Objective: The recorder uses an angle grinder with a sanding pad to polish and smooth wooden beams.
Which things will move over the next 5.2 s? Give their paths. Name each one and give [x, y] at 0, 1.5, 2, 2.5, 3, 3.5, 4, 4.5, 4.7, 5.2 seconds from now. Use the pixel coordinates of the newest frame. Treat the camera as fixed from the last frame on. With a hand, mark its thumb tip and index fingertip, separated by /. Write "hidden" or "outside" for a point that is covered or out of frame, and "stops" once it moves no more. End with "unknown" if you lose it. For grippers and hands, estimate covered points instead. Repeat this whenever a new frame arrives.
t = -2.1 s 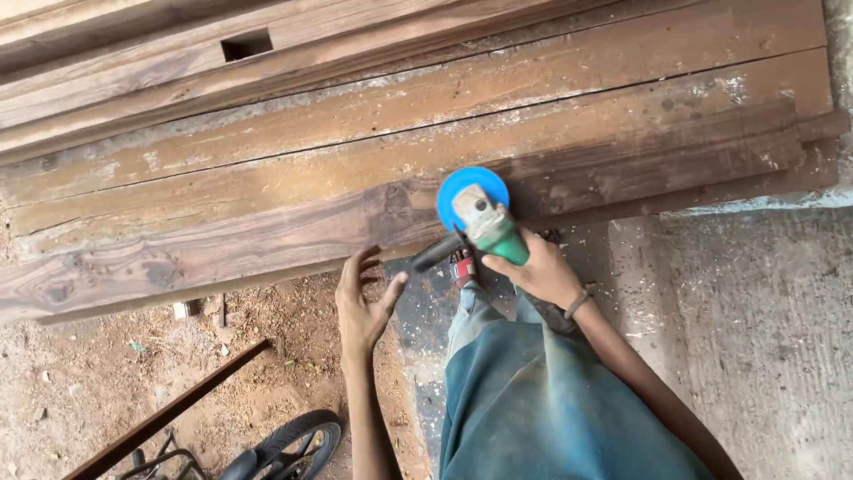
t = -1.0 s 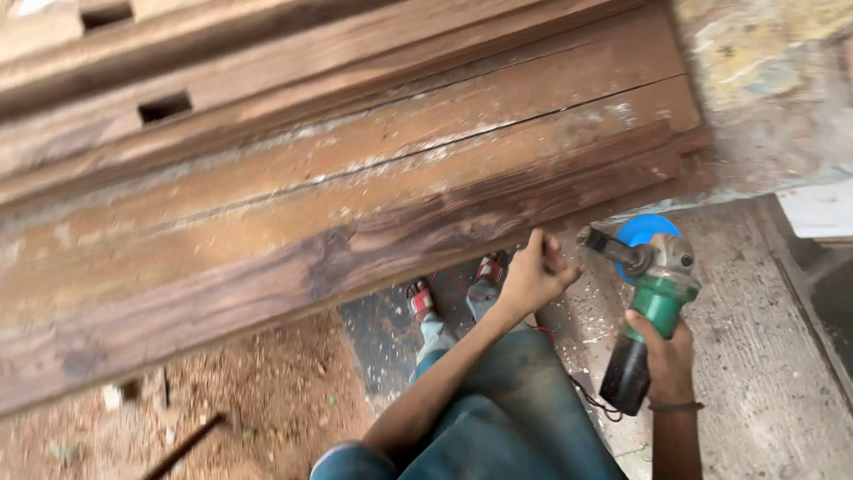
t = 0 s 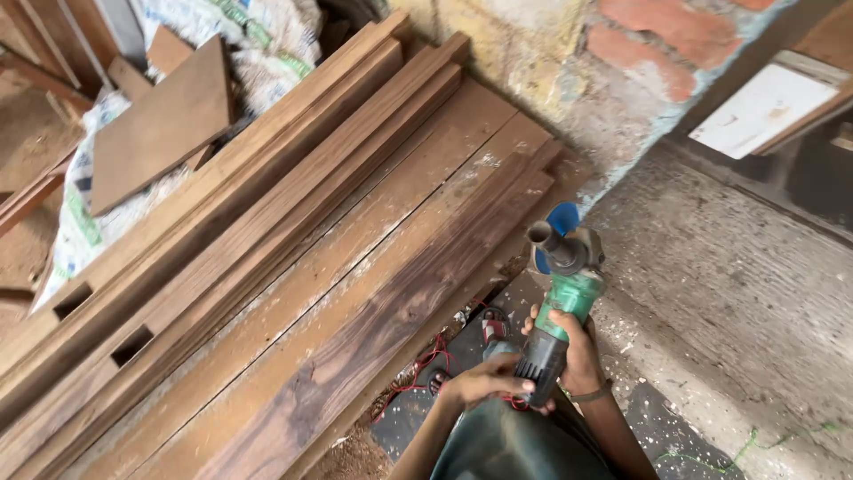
green angle grinder with blue sanding pad: [566, 296] [399, 163] [416, 111] stops
blue and white pen: hidden hidden hidden [356, 354] [440, 275] [457, 272] [489, 230] [511, 202] [510, 199] [445, 321]
small blue pen cap: hidden hidden hidden hidden [431, 308] [431, 299] hidden hidden hidden [402, 261]
left hand: [530, 387]/[542, 371] [386, 214]/[370, 197] [367, 265]/[357, 261] [362, 343]/[345, 327] [439, 312]/[433, 313] [435, 301]/[432, 301] [363, 295]/[362, 303] [434, 261]/[424, 271] [433, 250]/[421, 266] [422, 241]/[406, 256]
right hand: [550, 315]/[539, 307] [577, 157]/[571, 148] outside [551, 162]/[540, 161] [435, 276]/[440, 279] [441, 265]/[455, 283] unknown

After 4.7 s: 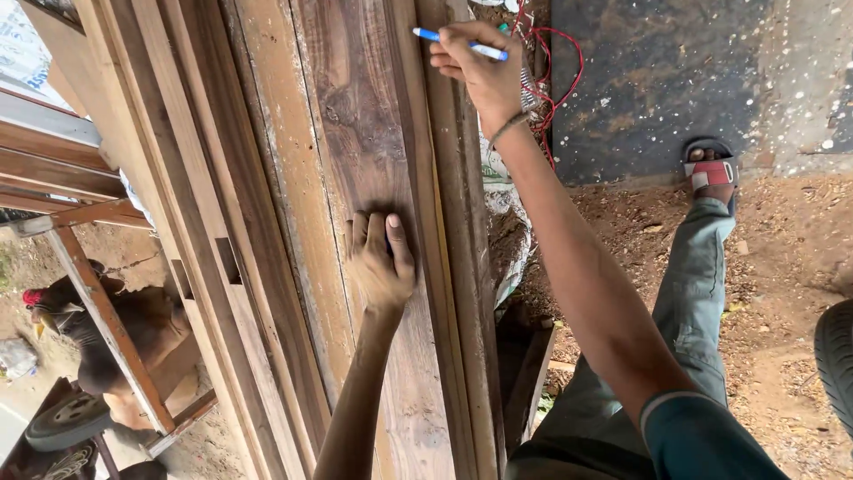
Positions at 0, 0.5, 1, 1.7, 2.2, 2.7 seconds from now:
blue and white pen: [460, 44] [461, 283] [480, 435] outside outside outside
small blue pen cap: hidden [356, 262] [331, 237] outside outside outside
left hand: [387, 219]/[391, 235] [359, 226]/[361, 243] [335, 211]/[334, 217] [528, 479]/[535, 466] outside outside
right hand: [446, 39]/[441, 36] [445, 279]/[438, 273] [468, 433]/[464, 430] outside outside outside

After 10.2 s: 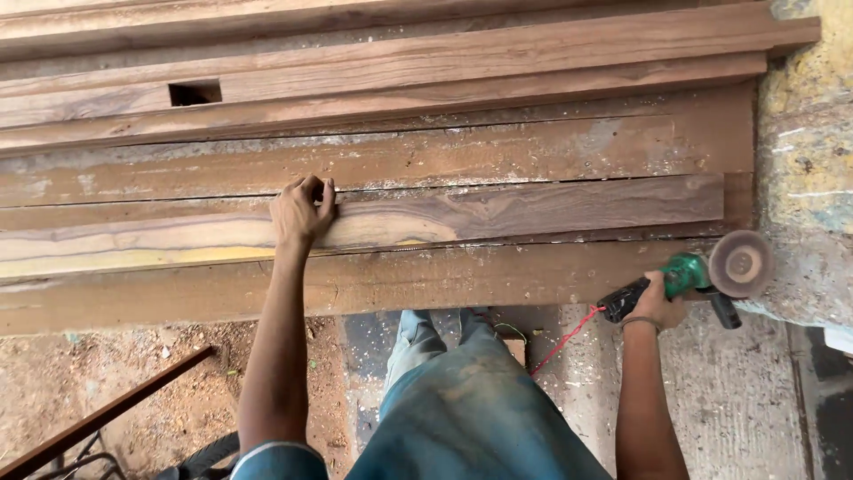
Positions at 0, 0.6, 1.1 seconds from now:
green angle grinder with blue sanding pad: [692, 275] [717, 258] hidden
dark-grained wooden beam with yellow streak: [333, 224] [307, 228] [191, 275]
left hand: [331, 181]/[322, 192] [351, 177]/[345, 190] [293, 383]/[286, 368]
right hand: [656, 268]/[660, 276] [656, 284]/[683, 287] [432, 295]/[443, 269]

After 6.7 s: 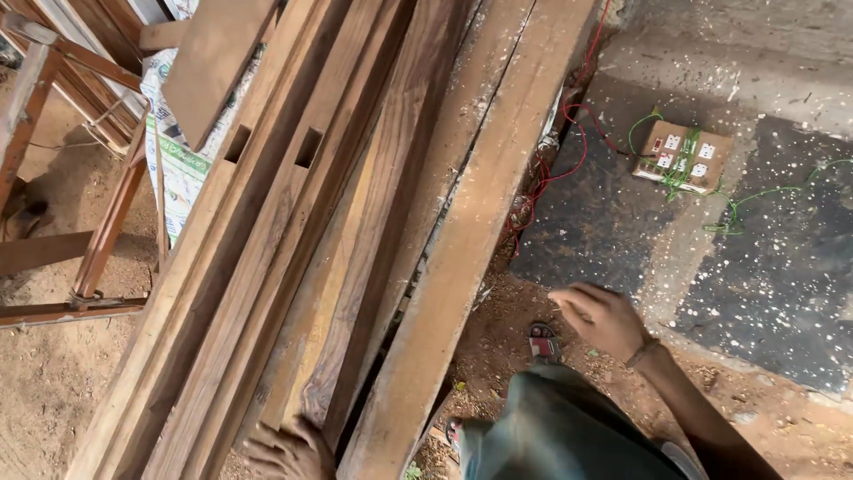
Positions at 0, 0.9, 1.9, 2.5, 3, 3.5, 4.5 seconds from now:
green angle grinder with blue sanding pad: hidden outside outside outside outside [680, 10] outside
dark-grained wooden beam with yellow streak: [363, 240] hidden [477, 79] [524, 104] [504, 165] [446, 473] [446, 473]
right hand: [561, 307]/[552, 298] [662, 214]/[657, 210] [686, 5]/[687, 4] [777, 38]/[777, 34] [706, 9]/[695, 4] [694, 42]/[666, 38] outside

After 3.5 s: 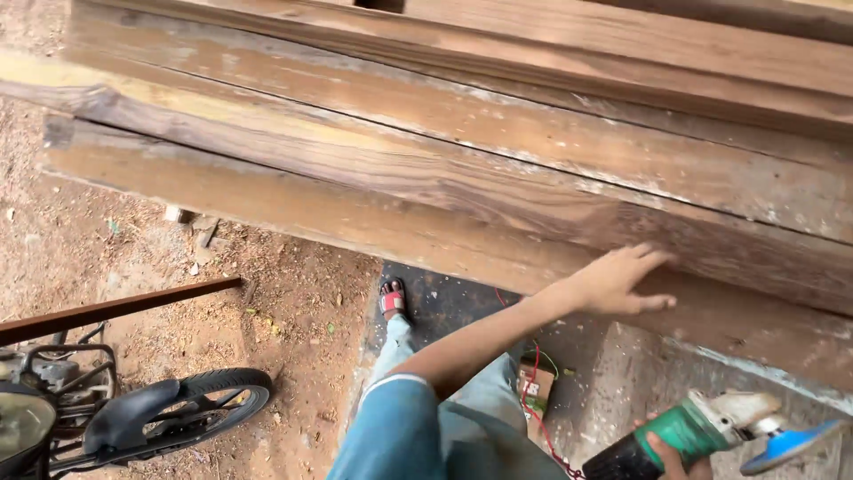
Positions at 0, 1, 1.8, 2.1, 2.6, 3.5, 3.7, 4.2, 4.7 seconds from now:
green angle grinder with blue sanding pad: [700, 429] [86, 108] [113, 22] outside [210, 101] [372, 417] [409, 455] outside [423, 402]
left hand: [663, 304]/[668, 262] [188, 202]/[188, 182] [126, 136]/[134, 138] [143, 106]/[150, 75] [281, 175]/[287, 169] [338, 305]/[361, 324] unknown
right hand: [650, 428]/[671, 404] [73, 135]/[77, 123] [93, 46]/[104, 25] [103, 15]/outside [214, 120]/[248, 119] [358, 343]/[374, 363] [388, 395]/[408, 418] outside [407, 352]/[411, 356]

